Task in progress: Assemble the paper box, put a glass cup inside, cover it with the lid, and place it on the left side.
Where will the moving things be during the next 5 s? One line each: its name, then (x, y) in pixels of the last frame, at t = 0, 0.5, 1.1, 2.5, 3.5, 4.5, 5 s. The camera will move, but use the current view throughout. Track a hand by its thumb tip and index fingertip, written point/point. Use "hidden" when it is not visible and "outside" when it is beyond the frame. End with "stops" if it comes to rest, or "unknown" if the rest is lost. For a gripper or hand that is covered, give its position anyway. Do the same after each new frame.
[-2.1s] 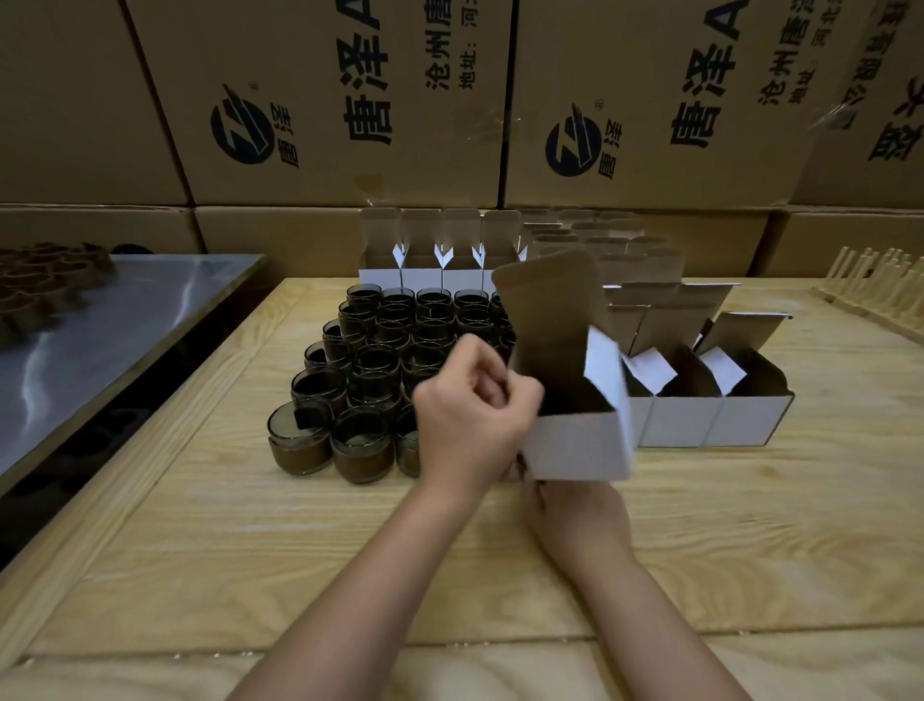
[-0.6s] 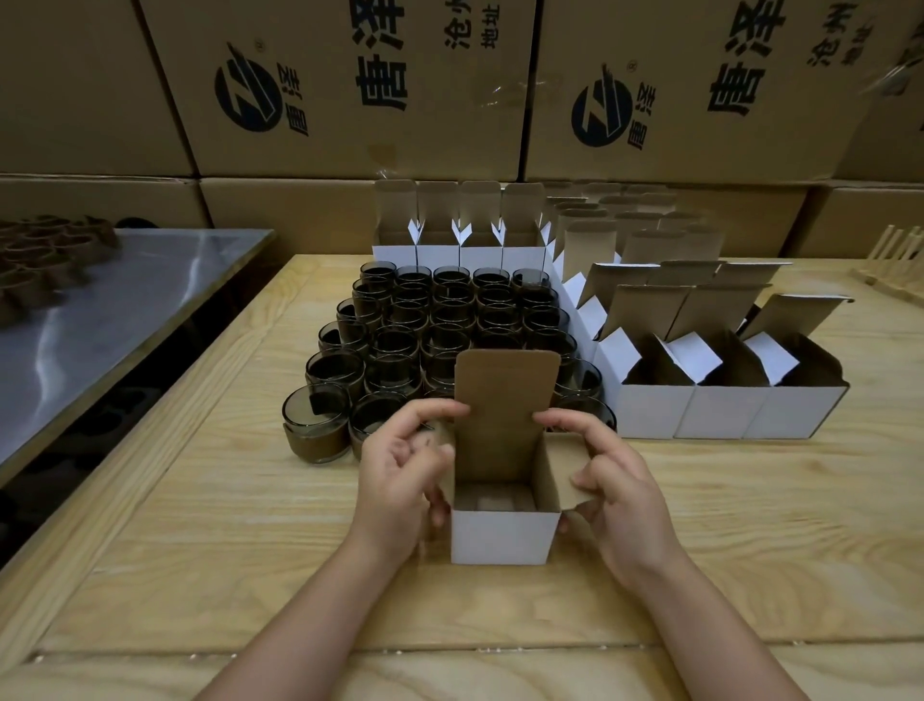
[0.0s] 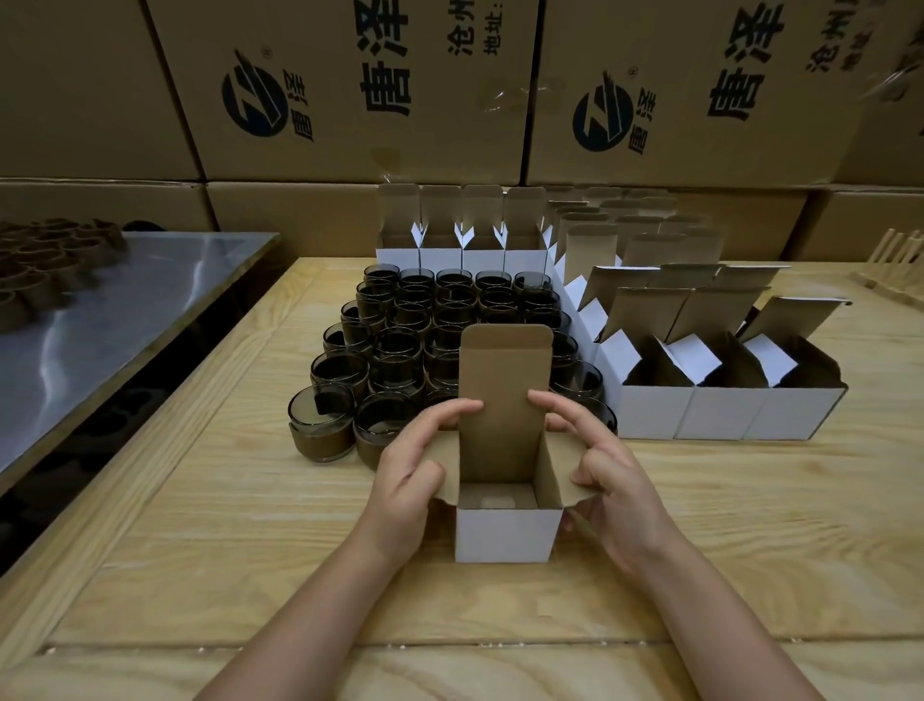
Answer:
white paper box: (507, 509) (509, 510) (514, 502) (513, 502) (515, 497) (515, 494) (521, 493)
smoked glass cup with brown sleeve: (599, 416) (599, 416) (632, 388) (506, 466) (515, 465) hidden hidden
left hand: (448, 466)/(483, 408) (461, 473)/(476, 403) (468, 464)/(479, 397) (461, 454)/(476, 390) (513, 429)/(492, 391) (465, 442)/(499, 443) (509, 463)/(509, 454)
right hand: (573, 480)/(523, 401) (609, 414)/(592, 391) (616, 398)/(632, 406) (562, 423)/(521, 417) (519, 440)/(535, 386) (520, 488)/(521, 476) (533, 481)/(517, 499)

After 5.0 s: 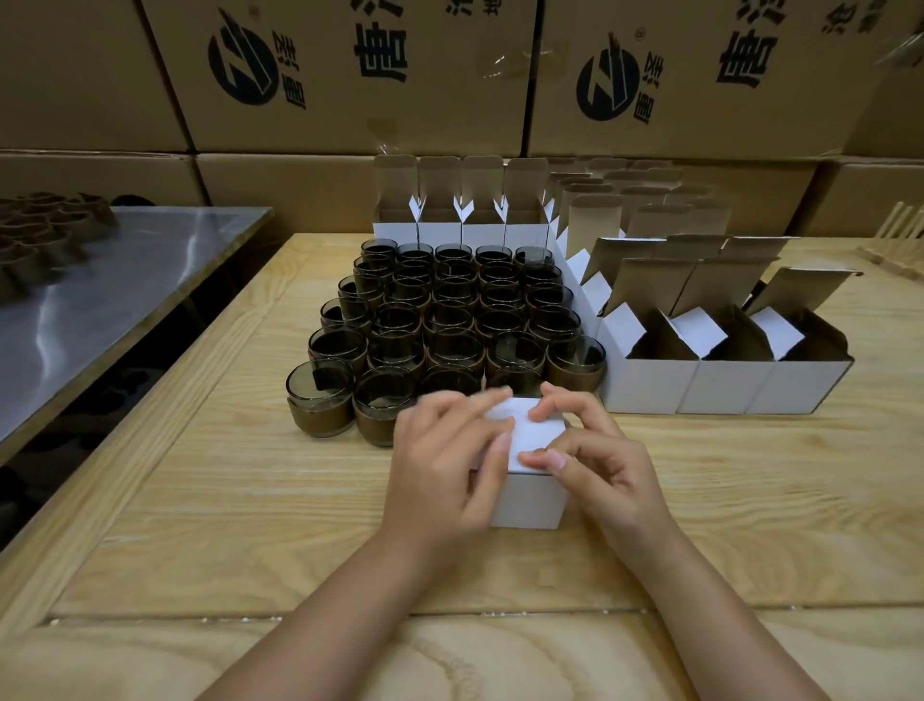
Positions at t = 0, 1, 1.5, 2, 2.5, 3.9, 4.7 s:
white paper box: (523, 467) (234, 380) (259, 339) (288, 292) (321, 239) stops
white paper box: (647, 366) (647, 366) (647, 366) (647, 366) (647, 366) (624, 470) (640, 479)
left hand: (512, 436)/(512, 428) (246, 386)/(208, 360) unknown
right hand: (536, 454)/(519, 471) (521, 449)/(506, 444) unknown

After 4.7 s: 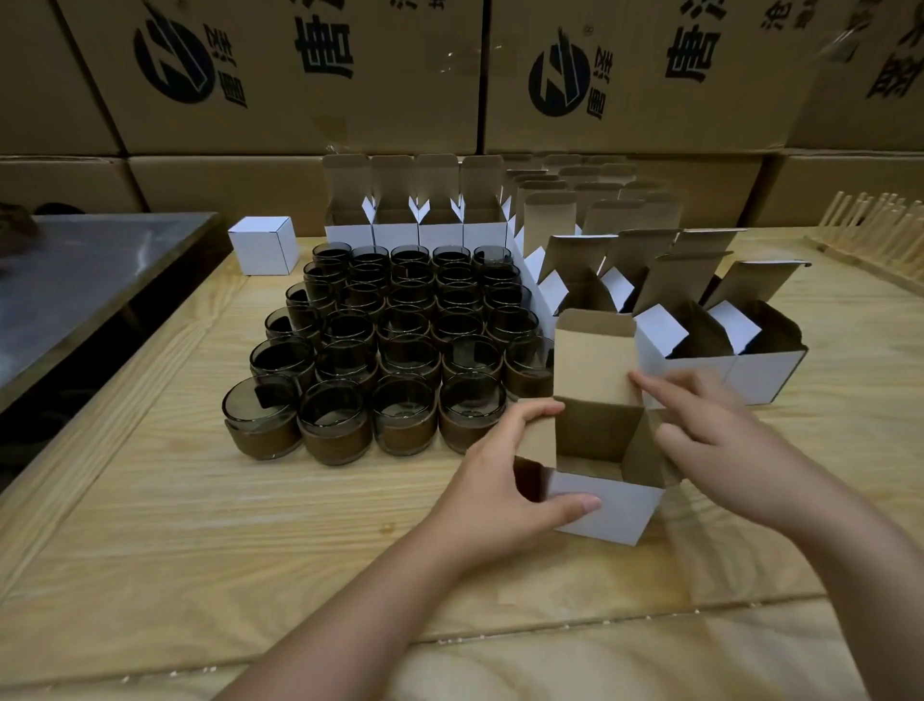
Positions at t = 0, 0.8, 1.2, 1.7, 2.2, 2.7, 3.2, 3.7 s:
white paper box: (602, 481) (591, 495) (587, 473) (572, 468) (571, 470) (567, 475) (559, 456) (550, 451)
smoked glass cup with brown sleeve: (471, 411) (461, 409) (485, 346) (566, 418) (555, 424) stops
left hand: (606, 501)/(574, 400) (598, 507)/(550, 409) (586, 494)/(544, 383) (564, 484)/(526, 372) (564, 484)/(524, 374) (572, 483)/(529, 373) (563, 467)/(525, 362) (557, 462)/(547, 386)
right hand: (652, 425)/(621, 375) (447, 414)/(460, 356) (472, 344)/(456, 273) (554, 449)/(531, 387) (550, 439)/(523, 376) (542, 431)/(515, 397) (599, 372)/(607, 327) (561, 395)/(602, 313)

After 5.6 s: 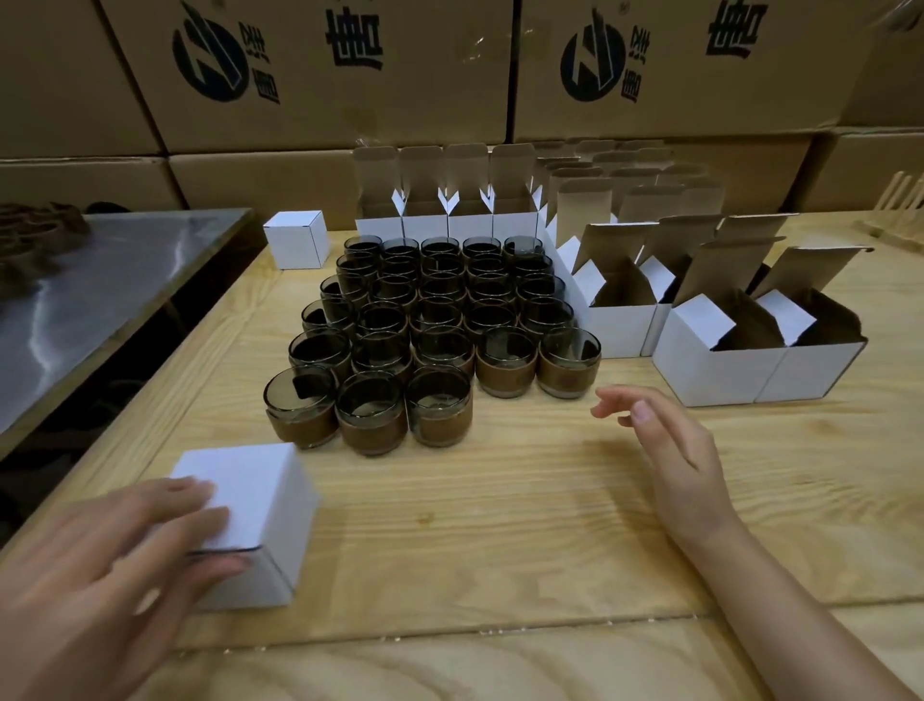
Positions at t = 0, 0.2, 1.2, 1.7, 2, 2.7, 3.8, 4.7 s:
white paper box: hidden (194, 448) (293, 257) stops
white paper box: (718, 356) (718, 356) (718, 356) (718, 356) (718, 356) (695, 376) (616, 451) (643, 466)
right hand: (632, 401)/(591, 391) (630, 402)/(589, 399) (588, 427)/(563, 405) (573, 439)/(562, 432) (590, 427)/(576, 424) (675, 375)/(699, 341) (690, 401)/(648, 343) (532, 309)/(512, 291)

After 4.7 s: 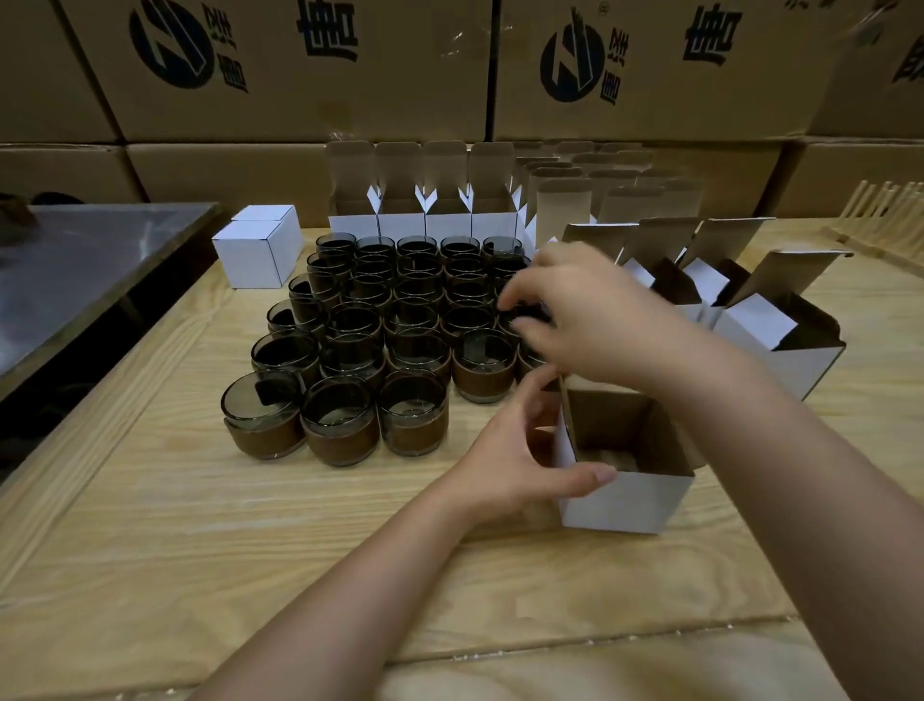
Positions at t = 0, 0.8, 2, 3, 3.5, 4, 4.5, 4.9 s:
white paper box: (624, 474) (612, 464) (593, 450) (590, 439) (592, 439) (593, 433) (590, 431) (580, 432)
smoked glass cup with brown sleeve: (484, 364) (488, 330) (577, 407) (604, 406) (603, 413) hidden hidden hidden
left hand: (612, 471)/(575, 361) (599, 460)/(567, 355) (592, 444)/(545, 343) (593, 430)/(574, 357) (589, 420)/(580, 379) (587, 431)/(568, 381) (577, 444)/(524, 416) (603, 462)/(591, 392)
right hand: (510, 310)/(490, 291) (486, 324)/(499, 329) (567, 429)/(582, 449) (622, 372)/(624, 329) (605, 390)/(620, 329) (601, 414)/(614, 387) (612, 416)/(611, 417) (614, 422)/(585, 419)

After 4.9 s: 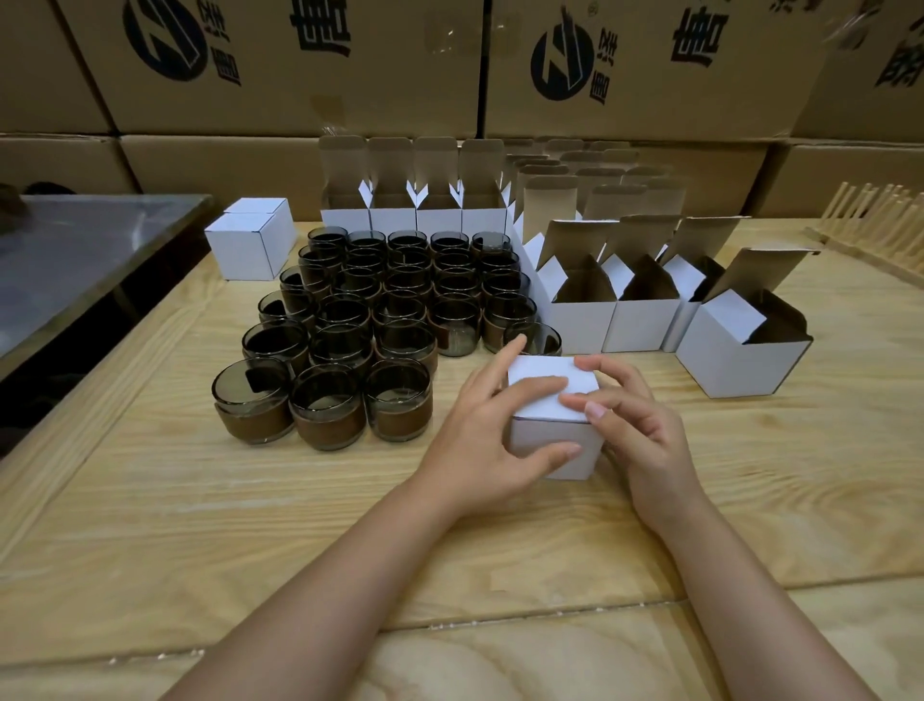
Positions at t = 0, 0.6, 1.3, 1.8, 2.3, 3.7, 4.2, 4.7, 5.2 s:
white paper box: (554, 418) (250, 206) (216, 283) hidden hidden (175, 257) stops
white paper box: (744, 345) (744, 345) (744, 345) (744, 345) (744, 345) (744, 345) (742, 355) (591, 417) (560, 422)
left hand: (577, 447)/(567, 381) (270, 228)/(252, 140) (215, 286)/(223, 250) unknown
right hand: (588, 409)/(561, 406) (600, 394)/(562, 396) (595, 414)/(556, 414) unknown

